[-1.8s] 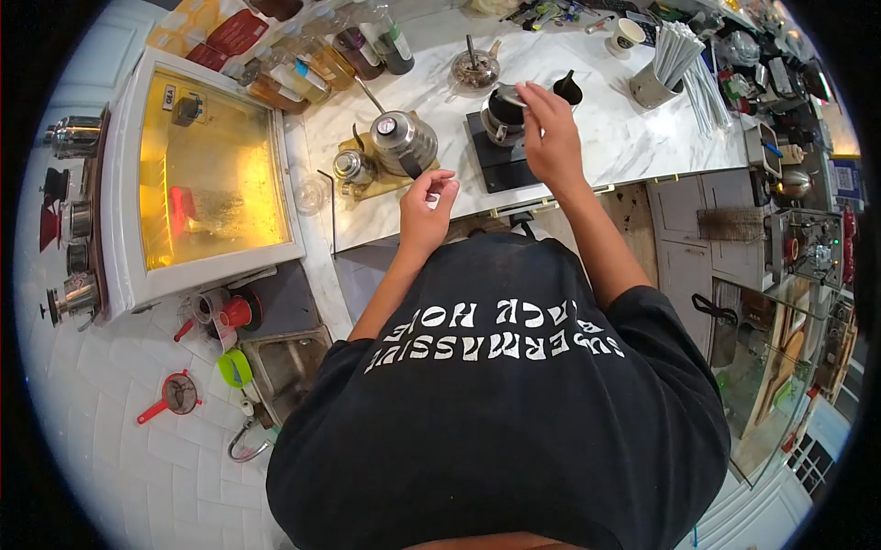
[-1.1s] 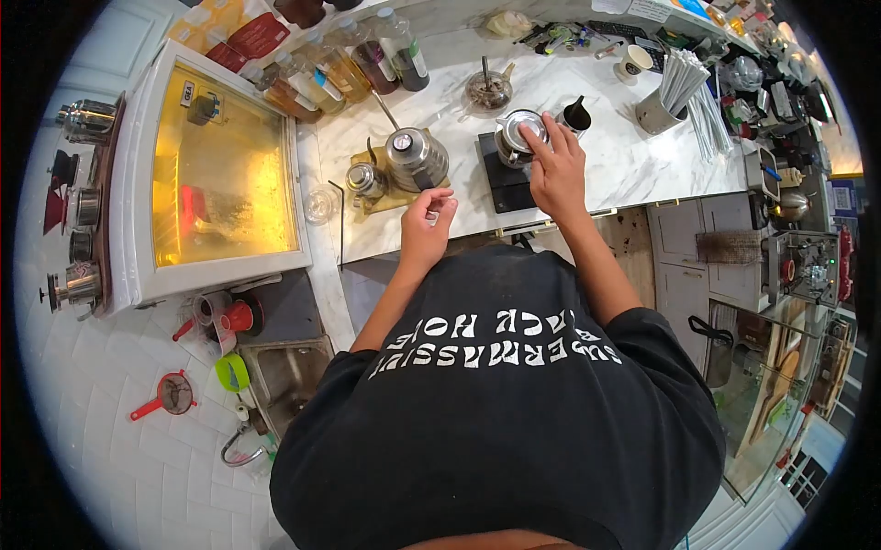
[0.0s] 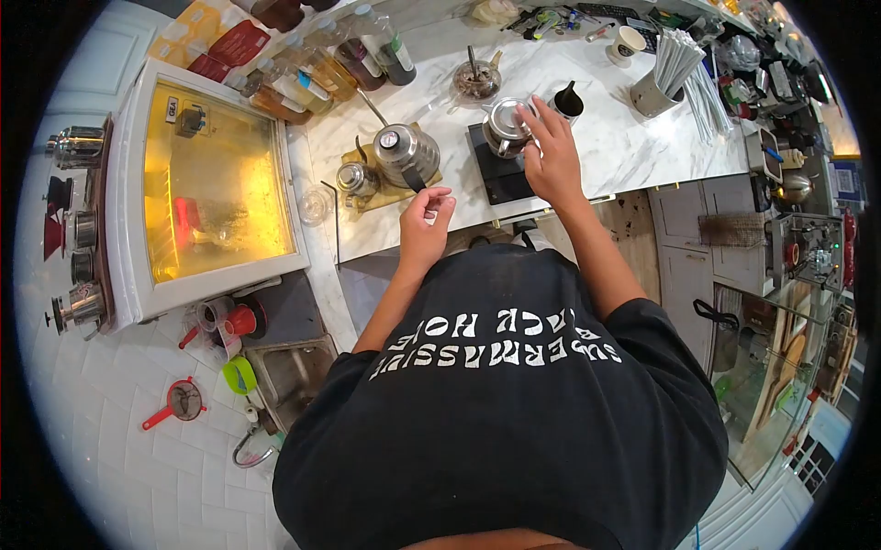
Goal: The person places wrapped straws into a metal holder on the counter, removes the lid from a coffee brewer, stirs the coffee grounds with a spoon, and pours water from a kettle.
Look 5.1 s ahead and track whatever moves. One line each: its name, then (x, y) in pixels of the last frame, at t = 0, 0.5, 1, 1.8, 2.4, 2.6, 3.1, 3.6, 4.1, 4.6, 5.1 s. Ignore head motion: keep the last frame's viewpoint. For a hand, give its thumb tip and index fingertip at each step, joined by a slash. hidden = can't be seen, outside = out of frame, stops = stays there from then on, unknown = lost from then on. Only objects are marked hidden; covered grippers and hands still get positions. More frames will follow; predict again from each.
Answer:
white wrapped straw: hidden hidden hidden hidden hidden hidden hidden (724, 104) (727, 108) (719, 90) (700, 69)
white wrapped straw: hidden hidden hidden hidden hidden hidden hidden hidden (684, 87) (719, 119) (680, 92)
left hand: (450, 202)/(448, 193) (478, 199)/(474, 190) (624, 214)/(619, 207) (668, 173)/(662, 167) (671, 142)/(662, 136) (676, 138)/(667, 132) (692, 131)/(684, 126) (699, 106)/(688, 109) (690, 100)/(683, 104) (717, 114)/(714, 112) (686, 98)/(684, 98)
right hand: (532, 144)/(520, 109) (586, 180)/(586, 157) (682, 221)/(684, 207) (700, 187)/(698, 181) (701, 110)/(703, 110) (694, 106)/(697, 106) (696, 109)/(695, 112) (726, 107)/(724, 109) (730, 115)/(728, 117) (722, 108)/(721, 106) (704, 81)/(704, 74)

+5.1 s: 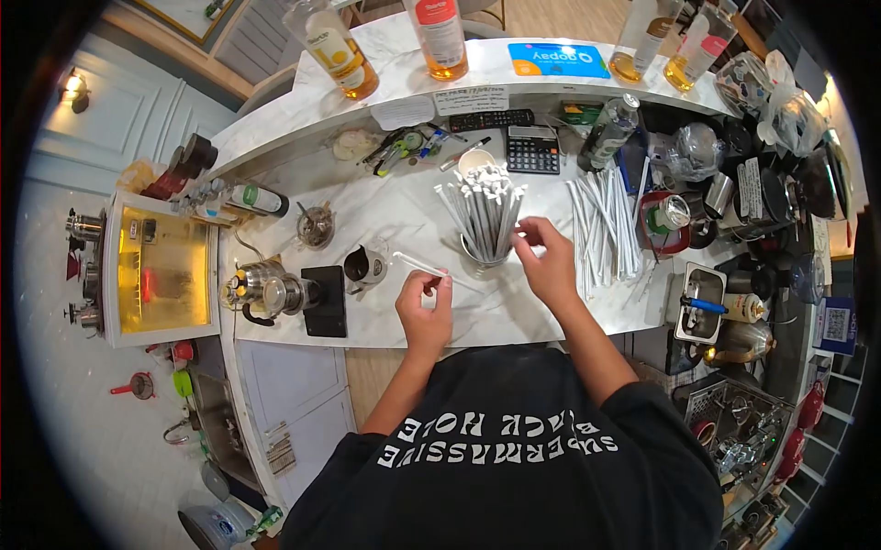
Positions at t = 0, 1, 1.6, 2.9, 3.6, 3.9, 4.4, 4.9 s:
white wrapped straw: hidden hidden (612, 248) (611, 255) (621, 244) (612, 250) (509, 206) hidden
white wrapped straw: hidden hidden hidden (563, 240) (560, 258) (528, 259) (410, 236) (436, 247)
left hand: (446, 278)/(441, 278) (481, 289)/(475, 279) (560, 268)/(552, 268) (549, 278)/(536, 272) (562, 265)/(557, 278) (521, 306)/(511, 310) (436, 285)/(431, 284) (455, 250)/(437, 223)
right hand: (514, 239)/(520, 226) (577, 267)/(585, 269) (613, 278)/(610, 280) (607, 285)/(605, 284) (602, 291)/(611, 274) (577, 292)/(583, 279) (503, 244)/(510, 226) (551, 300)/(558, 292)

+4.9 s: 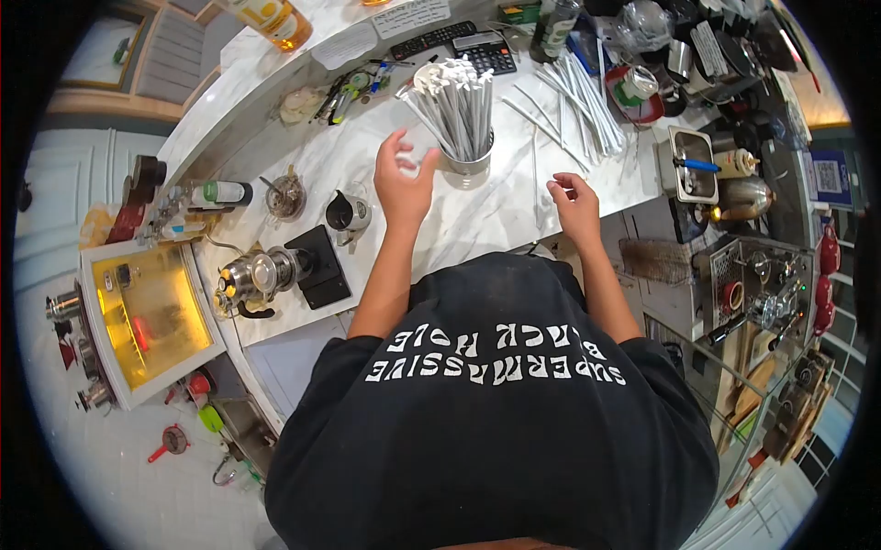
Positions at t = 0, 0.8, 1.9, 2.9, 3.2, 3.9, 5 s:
white wrapped straw: hidden (568, 180) (605, 132) hidden hidden hidden hidden
white wrapped straw: hidden (503, 186) (545, 124) (438, 121) hidden hidden hidden
thin metal spoon: hidden hidden hidden hidden hidden (627, 152) (689, 124)
left hand: (438, 153)/(412, 133) (491, 210)/(484, 200) (544, 125)/(538, 126) (442, 135)/(431, 121) (461, 184)/(447, 171) (590, 147)/(584, 136) (604, 128)/(598, 118)
right hand: (549, 185)/(553, 177) (568, 200)/(570, 189) (604, 152)/(604, 145) (544, 160)/(545, 150) (566, 153)/(569, 145) (627, 164)/(628, 163) (704, 138)/(702, 140)

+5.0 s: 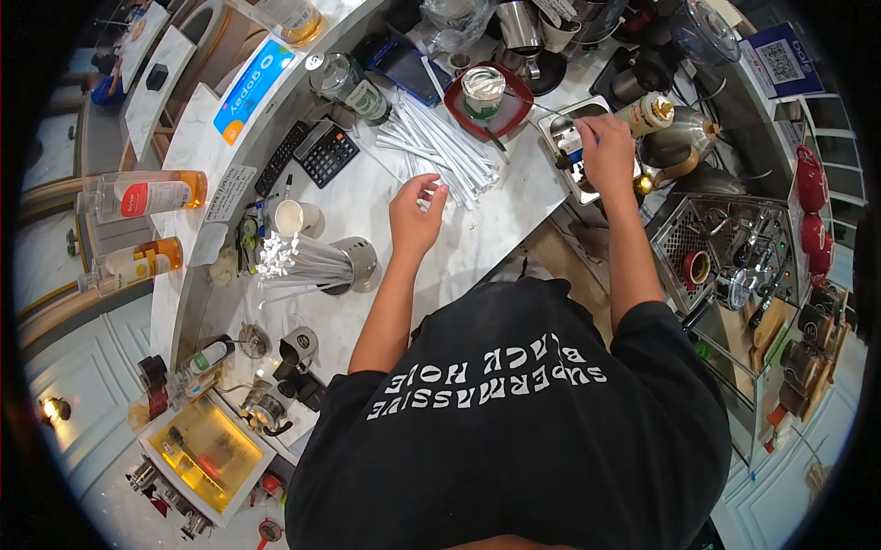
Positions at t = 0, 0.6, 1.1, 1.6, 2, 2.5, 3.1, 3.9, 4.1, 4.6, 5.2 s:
white wrapped straw: hidden hidden hidden hidden hidden hidden hidden (409, 151) (409, 150) (367, 259) (327, 337)
white wrapped straw: hidden hidden hidden hidden hidden hidden hidden hidden (454, 156) (451, 156) (344, 222)
left hand: (445, 190)/(438, 179) (457, 134)/(441, 117) (458, 132)/(454, 102) (467, 134)/(460, 118) (471, 133)/(464, 118) (468, 130)/(463, 115) (414, 213)/(402, 205) (426, 152)/(420, 167) (415, 149)/(413, 163) (373, 256)/(369, 257) (336, 335)/(329, 344)
right hand: (579, 123)/(581, 123) (588, 120)/(595, 115) (574, 144)/(584, 136) (547, 159)/(557, 147) (547, 159)/(557, 146) (546, 161)/(555, 148) (502, 186)/(506, 169) (463, 178)/(472, 177) (470, 183)/(477, 184) (466, 185)/(469, 178) (362, 265)/(362, 256)

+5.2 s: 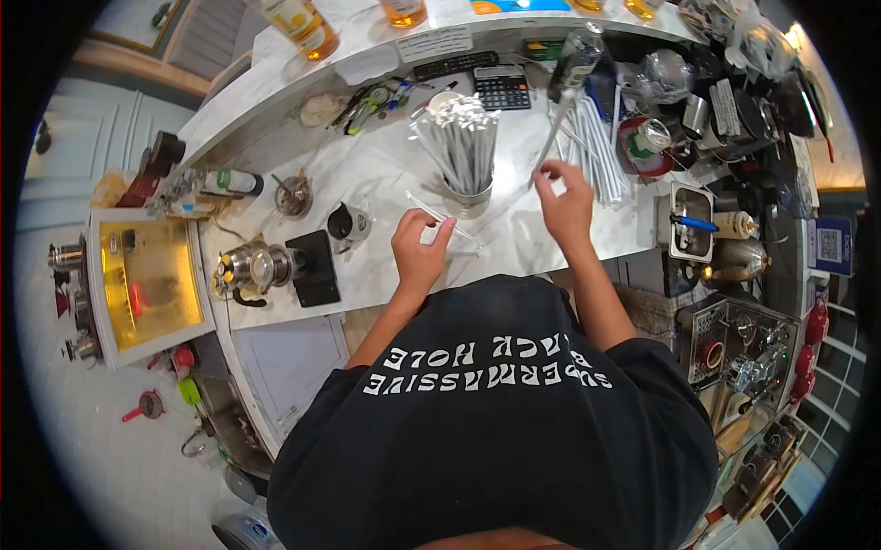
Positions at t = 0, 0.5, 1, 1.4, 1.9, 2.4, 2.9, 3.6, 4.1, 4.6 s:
white wrapped straw: (440, 217) (422, 165) hidden hidden hidden hidden hidden hidden hidden hidden
white wrapped straw: hidden hidden hidden hidden (622, 181) (633, 178) (637, 204) (528, 140) hidden hidden
white wrapped straw: hidden hidden hidden hidden hidden (564, 126) (579, 107) (416, 231) (366, 186) (436, 154)
left hand: (452, 221)/(436, 226) (431, 168)/(418, 166) (442, 223)/(427, 201) (491, 220)/(484, 205) (577, 145)/(565, 159) (577, 134)/(562, 142) (595, 125)/(583, 131) (423, 228)/(411, 236) (366, 183)/(352, 193) (446, 159)/(440, 159)
right hand: (537, 176)/(543, 169) (504, 198)/(513, 188) (567, 193)/(574, 188) (590, 164)/(590, 162) (622, 191)/(624, 187) (631, 202)/(635, 197) (634, 216)/(640, 211) (518, 161)/(522, 149) (505, 205)/(512, 194) (507, 217)/(514, 209)

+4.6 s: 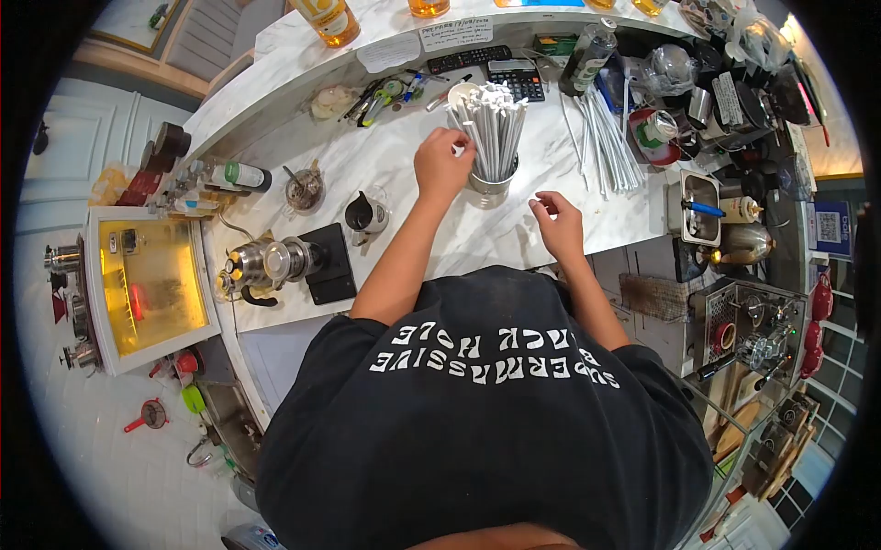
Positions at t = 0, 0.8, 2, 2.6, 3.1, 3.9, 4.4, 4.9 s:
bunch of white wrapped straws: (491, 131) (486, 129) (479, 147) (477, 150) (490, 141) (494, 153) (491, 144) (491, 144)
left hand: (472, 146)/(466, 145) (457, 170)/(438, 146) (443, 179)/(428, 163) (443, 178)/(428, 162) (471, 170)/(463, 125) (483, 172)/(475, 144) (466, 197)/(437, 159) (524, 219)/(514, 201)
right hand: (532, 203)/(537, 196) (495, 107)/(506, 80) (463, 122)/(452, 107) (469, 123)/(458, 94) (498, 166)/(512, 106) (507, 170)/(506, 124) (541, 187)/(552, 147) (597, 164)/(606, 164)

